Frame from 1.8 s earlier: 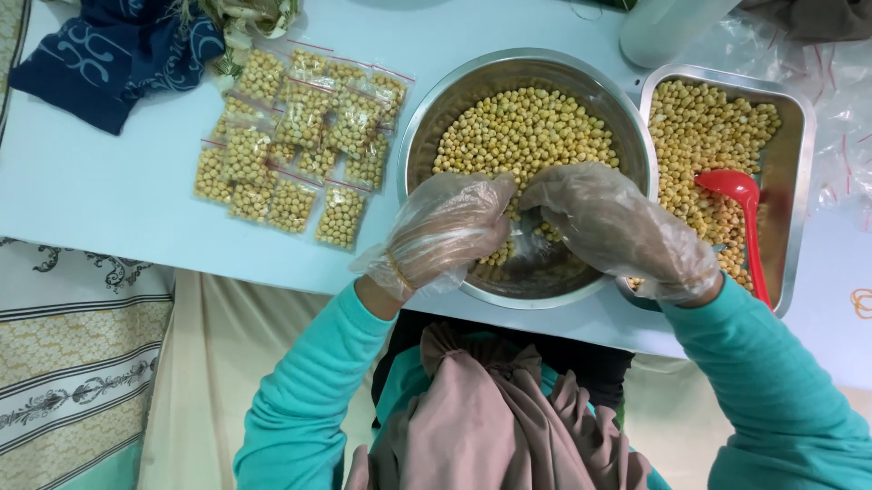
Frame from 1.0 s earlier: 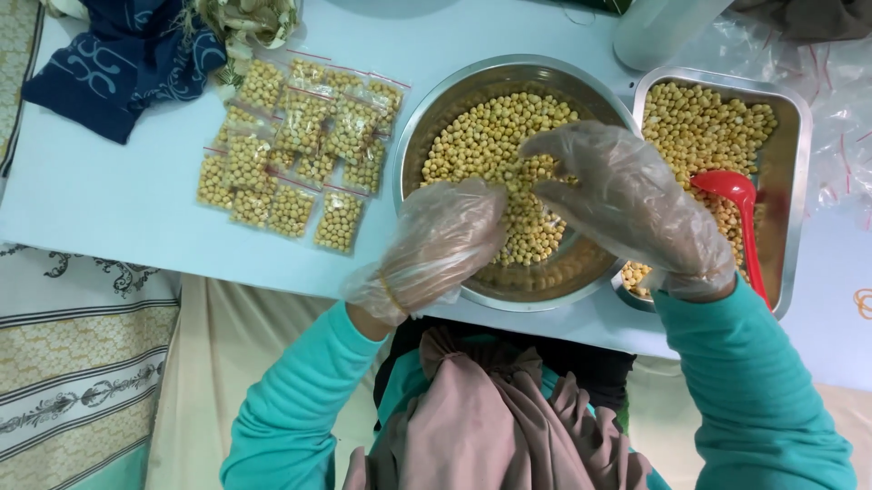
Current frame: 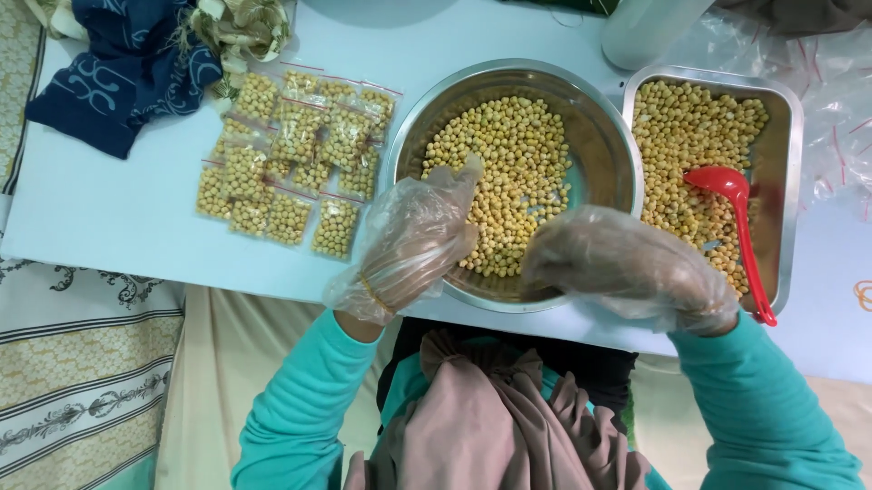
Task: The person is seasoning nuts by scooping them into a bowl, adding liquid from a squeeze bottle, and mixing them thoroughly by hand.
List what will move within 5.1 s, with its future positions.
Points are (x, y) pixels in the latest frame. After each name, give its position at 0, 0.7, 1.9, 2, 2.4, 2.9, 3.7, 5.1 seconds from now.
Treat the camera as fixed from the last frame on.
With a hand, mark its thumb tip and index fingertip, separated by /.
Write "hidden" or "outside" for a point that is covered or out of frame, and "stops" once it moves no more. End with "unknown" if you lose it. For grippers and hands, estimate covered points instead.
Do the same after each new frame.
batch of loose round yellow nuts: (500, 180) (504, 177) (515, 175) (507, 178) (513, 189) (514, 191) (511, 211) (517, 186)
left hand: (474, 247)/(475, 184) (496, 225)/(491, 172) (485, 237)/(469, 136) (487, 240)/(470, 125) (506, 233)/(498, 152) (519, 232)/(537, 154) (525, 158)/(512, 101) (468, 166)/(475, 137)
right hand: (532, 265)/(511, 262) (529, 225)/(508, 228) (555, 172)/(535, 132) (532, 202)/(516, 131) (531, 218)/(513, 161) (548, 232)/(514, 190) (482, 181)/(481, 140) (478, 237)/(480, 173)

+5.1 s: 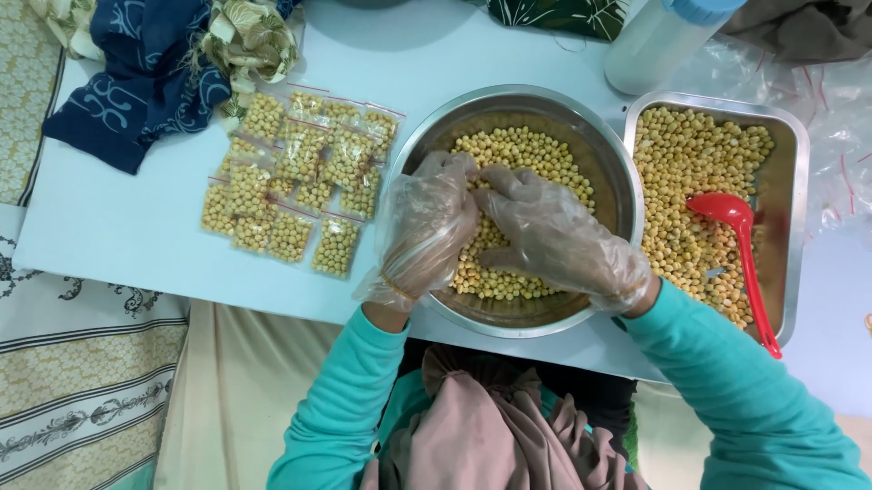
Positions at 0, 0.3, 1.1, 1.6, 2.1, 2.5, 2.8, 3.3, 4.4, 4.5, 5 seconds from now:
batch of loose round yellow nuts: (515, 211) (510, 214) (510, 214) (501, 198) (510, 226) (511, 252) (514, 241) (511, 246) (508, 229) (512, 230) (513, 215)
left hand: (467, 189)/(474, 161) (451, 207)/(465, 178) (494, 239)/(485, 203) (498, 296)/(486, 227) (512, 236)/(491, 146) (485, 236)/(501, 193) (499, 248)/(505, 195) (455, 301)/(466, 242) (489, 238)/(479, 202) (507, 270)/(485, 214) (490, 225)/(485, 197)
right hand: (475, 262)/(478, 197) (488, 244)/(480, 216) (529, 215)/(513, 184) (526, 288)/(488, 240) (506, 210)/(497, 130) (530, 244)/(514, 213) (503, 183)/(504, 173) (536, 290)/(508, 248) (529, 242)/(512, 226) (545, 245)/(523, 210) (518, 240)/(500, 190)

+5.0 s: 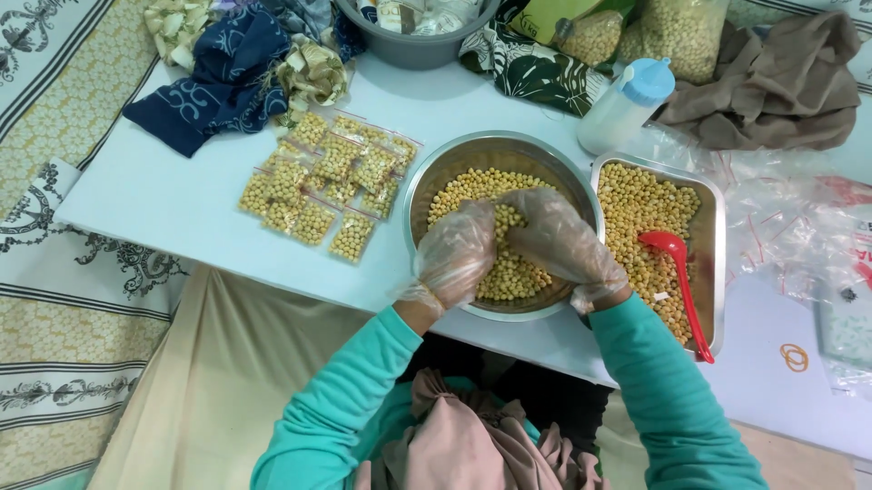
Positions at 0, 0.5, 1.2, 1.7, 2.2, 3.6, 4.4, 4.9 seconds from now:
left hand: (481, 237)/(479, 214) (480, 282)/(473, 255) (484, 232)/(468, 203) (509, 272)/(498, 254) (503, 261)/(490, 257) (476, 213)/(449, 160) (495, 218)/(465, 162) (485, 259)/(478, 208)
right hand: (505, 238)/(494, 201) (504, 267)/(494, 231) (490, 214)/(486, 180) (535, 258)/(519, 241) (510, 256)/(503, 235) (466, 261)/(463, 227) (515, 233)/(492, 215) (524, 255)/(506, 209)

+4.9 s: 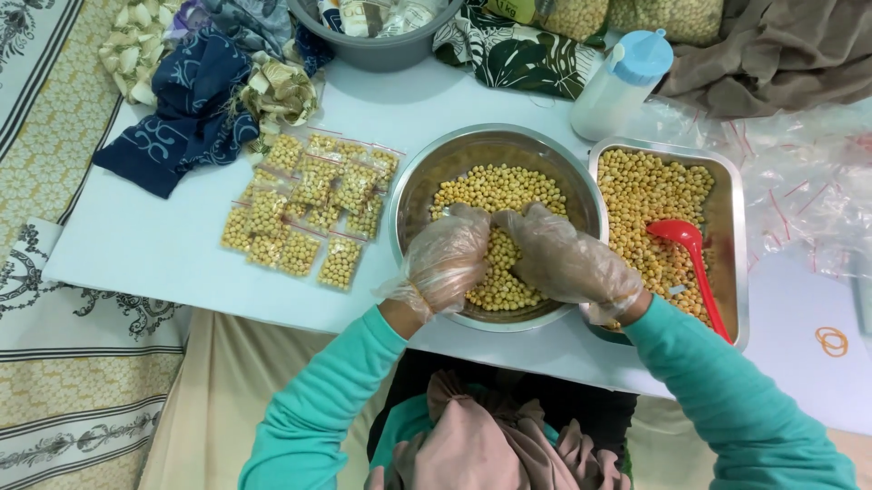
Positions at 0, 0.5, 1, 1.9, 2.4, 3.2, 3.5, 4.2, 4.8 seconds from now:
batch of loose round yellow nuts: (499, 229) (493, 221) (496, 223) (488, 224) (485, 235) (499, 257) (500, 271) (494, 245) (490, 241)
left hand: (484, 268)/(470, 215) (513, 298)/(515, 259) (488, 236)/(491, 226) (487, 294)/(462, 250) (469, 243)/(469, 207) (503, 233)/(510, 193) (502, 282)/(472, 238) (517, 271)/(482, 202) (461, 275)/(481, 209)
right hand: (521, 267)/(497, 219) (538, 246)/(514, 238) (547, 225)/(520, 217) (534, 280)/(503, 223) (502, 232)/(489, 188) (494, 236)/(497, 181) (494, 260)/(504, 229) (517, 260)/(486, 207) (498, 268)/(477, 251)

